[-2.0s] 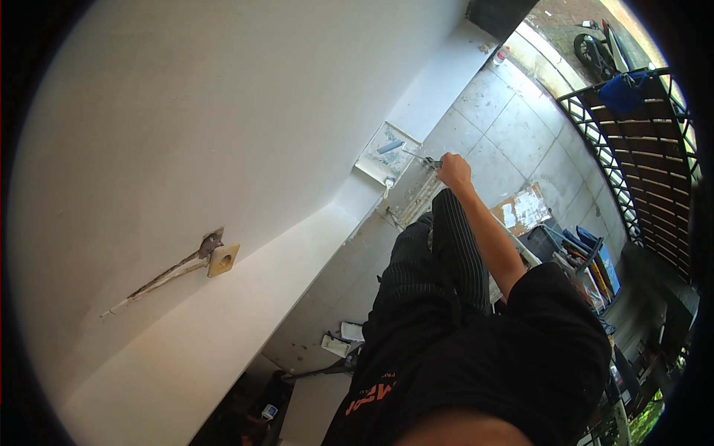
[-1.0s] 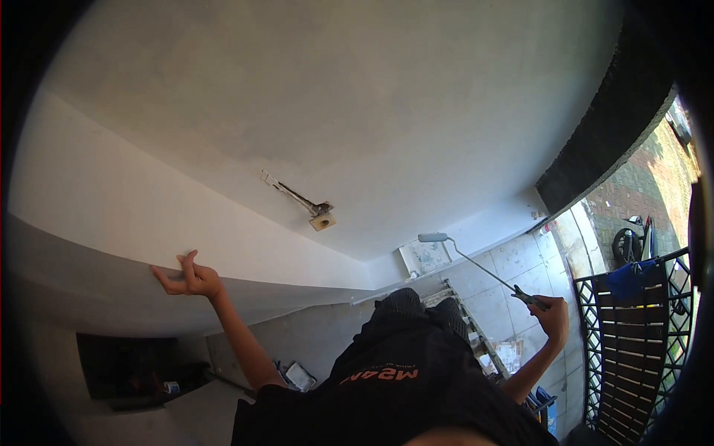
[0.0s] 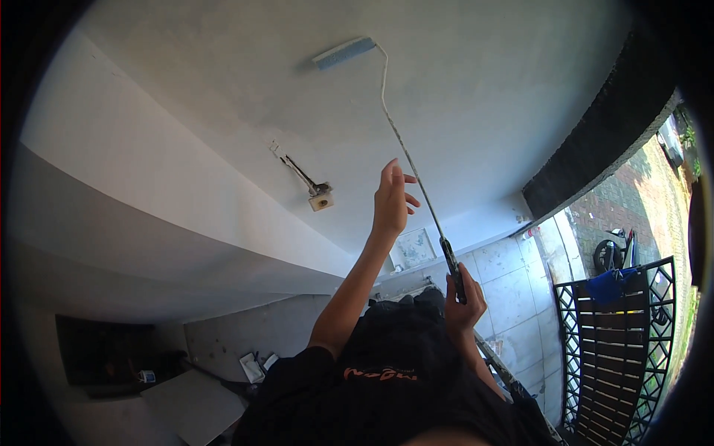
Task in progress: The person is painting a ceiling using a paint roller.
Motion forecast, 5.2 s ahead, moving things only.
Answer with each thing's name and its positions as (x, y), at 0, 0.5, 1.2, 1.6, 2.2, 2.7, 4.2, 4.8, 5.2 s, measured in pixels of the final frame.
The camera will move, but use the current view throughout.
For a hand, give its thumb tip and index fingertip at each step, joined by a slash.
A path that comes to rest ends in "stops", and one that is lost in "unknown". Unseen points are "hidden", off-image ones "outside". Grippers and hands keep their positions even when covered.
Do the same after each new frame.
long-handled paint roller with blue sleeve: (399, 139) (391, 141) (395, 174) (363, 140) (329, 164) (331, 193) (380, 185) (354, 195) (433, 158)
left hand: (395, 166)/(408, 168) (405, 172)/(417, 193) (403, 194)/(411, 213) (375, 167)/(387, 186) (344, 195)/(355, 212) (340, 216)/(351, 231) (390, 211)/(396, 227) (374, 218)/(381, 232) (448, 177)/(449, 192)
right hand: (449, 280)/(462, 265) (437, 282)/(437, 274) (434, 279)/(425, 290) (413, 256)/(409, 264) (383, 268)/(377, 270) (374, 285)/(370, 289) (412, 276)/(413, 288) (405, 275)/(411, 280) (459, 242)/(462, 257)

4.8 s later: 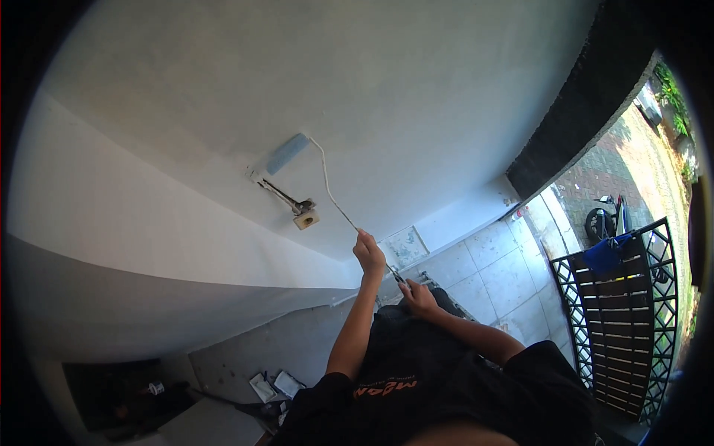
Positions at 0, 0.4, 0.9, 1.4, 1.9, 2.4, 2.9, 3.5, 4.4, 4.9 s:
long-handled paint roller with blue sleeve: (339, 207) (416, 159) (417, 162) (406, 192) (236, 187) (270, 216) (261, 218) (235, 209) (218, 187) (209, 168)
left hand: (364, 230)/(372, 243) (435, 177)/(437, 192) (436, 184)/(439, 198) (419, 212)/(423, 220) (255, 211)/(276, 227) (285, 239)/(297, 246) (276, 239)/(283, 238) (249, 233)/(258, 237) (233, 211)/(242, 214) (228, 189)/(240, 194)
right hand: (402, 282)/(409, 286) (453, 241)/(458, 255) (451, 250)/(453, 263) (442, 274)/(444, 288) (317, 261)/(316, 274) (323, 282)/(328, 291) (314, 289)/(322, 293) (290, 291)/(294, 296) (274, 271)/(279, 277) (278, 250)/(290, 258)

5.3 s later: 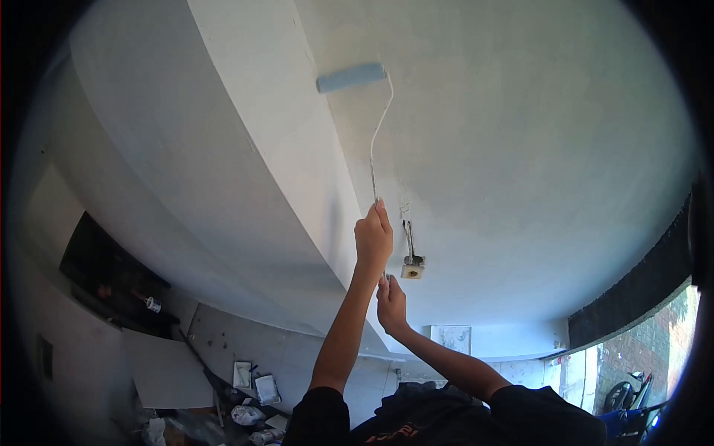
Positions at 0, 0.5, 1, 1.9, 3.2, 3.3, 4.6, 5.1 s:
long-handled paint roller with blue sleeve: (373, 176) (376, 178) (351, 111) (380, 157) (376, 120) (376, 135) (341, 154) (330, 85)
left hand: (382, 202)/(383, 213) (385, 205)/(387, 216) (362, 144)/(364, 164) (392, 183)/(392, 194) outside outside outside outside
right hand: (381, 276)/(382, 289) (387, 275)/(388, 287) (363, 234)/(361, 251) (393, 256)/(395, 271) (391, 234)/(391, 243) (393, 246)/(393, 255) (367, 252)/(374, 261) (357, 189)/(364, 208)

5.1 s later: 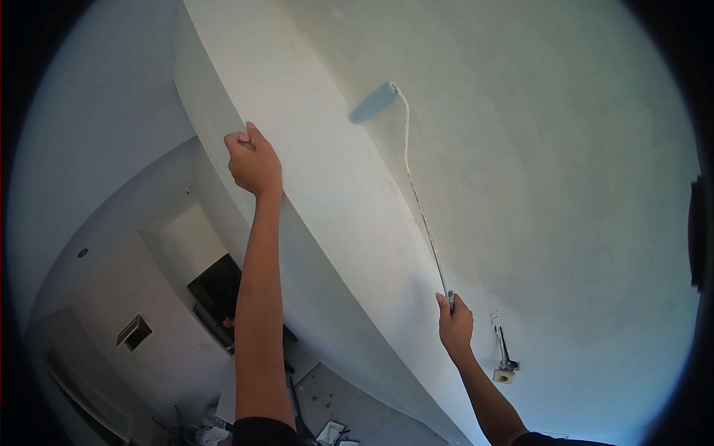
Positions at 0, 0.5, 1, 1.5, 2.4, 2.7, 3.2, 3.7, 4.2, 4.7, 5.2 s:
long-handled paint roller with blue sleeve: (416, 198) (460, 284) (443, 262) (442, 249) (432, 224) (421, 195) (444, 247) (543, 244) (564, 248) stops
left hand: (250, 125)/(249, 142) (248, 122)/(245, 137) (246, 121)/(246, 138) (246, 121)/(251, 141) (259, 120)/(258, 127) (252, 119)/(258, 123) (241, 117)/(252, 124) (263, 106)/(260, 112) (389, 146)/(388, 147) (391, 136)/(390, 138) (387, 165)/(388, 166)
right hand: (439, 295)/(447, 311) (460, 374)/(464, 387) (443, 358)/(446, 374) (446, 348)/(447, 365) (444, 320)/(447, 341) (442, 296)/(446, 319) (453, 339)/(459, 354) (532, 370)/(523, 386) (564, 381)/(557, 406) stops

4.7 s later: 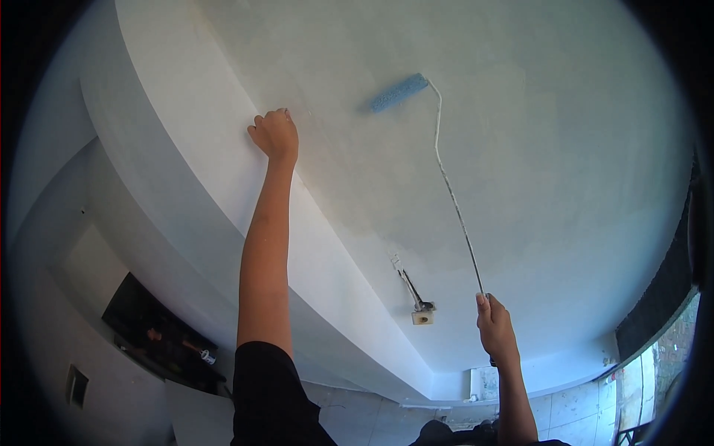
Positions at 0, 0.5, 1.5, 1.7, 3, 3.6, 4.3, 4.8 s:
long-handled paint roller with blue sleeve: (448, 187) (444, 188) (370, 214) (373, 204) (387, 218) (360, 182) (359, 219) (402, 329)
left hand: (284, 114)/(283, 116) (283, 138)/(284, 140) outside outside (398, 376)/(409, 388) (404, 310)/(413, 318) (395, 334)/(404, 351) (411, 411)/(416, 423)
right hand: (482, 293)/(484, 315) (481, 290)/(484, 313) (399, 300)/(405, 318) (403, 298)/(405, 310) (404, 312)/(403, 312) (365, 229)/(368, 211) (360, 260)/(367, 265) (392, 358)/(398, 354)

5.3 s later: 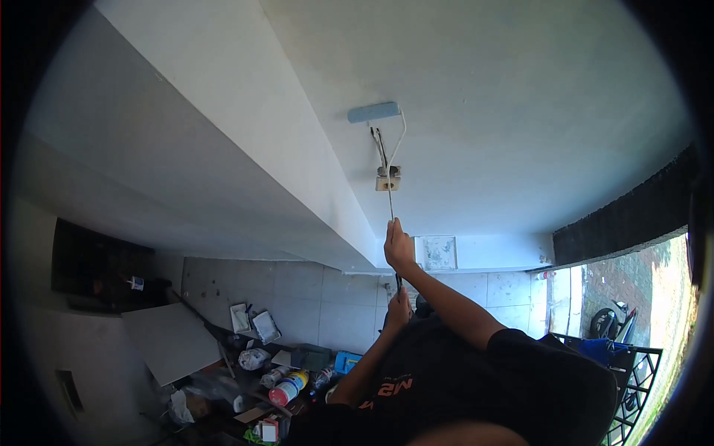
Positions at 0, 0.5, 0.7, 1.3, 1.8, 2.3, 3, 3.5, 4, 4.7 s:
long-handled paint roller with blue sleeve: (390, 194) (392, 182) (390, 182) (362, 155) (357, 143) (370, 192) (362, 146) (355, 157) (357, 165) (343, 152)
left hand: (402, 287)/(406, 303) (407, 268)/(412, 285) (403, 272)/(408, 288) (378, 247)/(384, 263) (376, 239)/(383, 257) (381, 277)/(386, 293) (385, 244)/(391, 259) (382, 253)/(389, 269) (376, 251)/(383, 266) (352, 250)/(357, 267)
right hand: (386, 225)/(390, 225) (392, 204)/(395, 208) (390, 207)/(392, 211) (363, 184)/(366, 185) (363, 172)/(360, 184) (371, 216)/(371, 224) (372, 176)/(370, 191) (366, 187)/(364, 202) (361, 187)/(361, 199) (343, 182)/(344, 189)

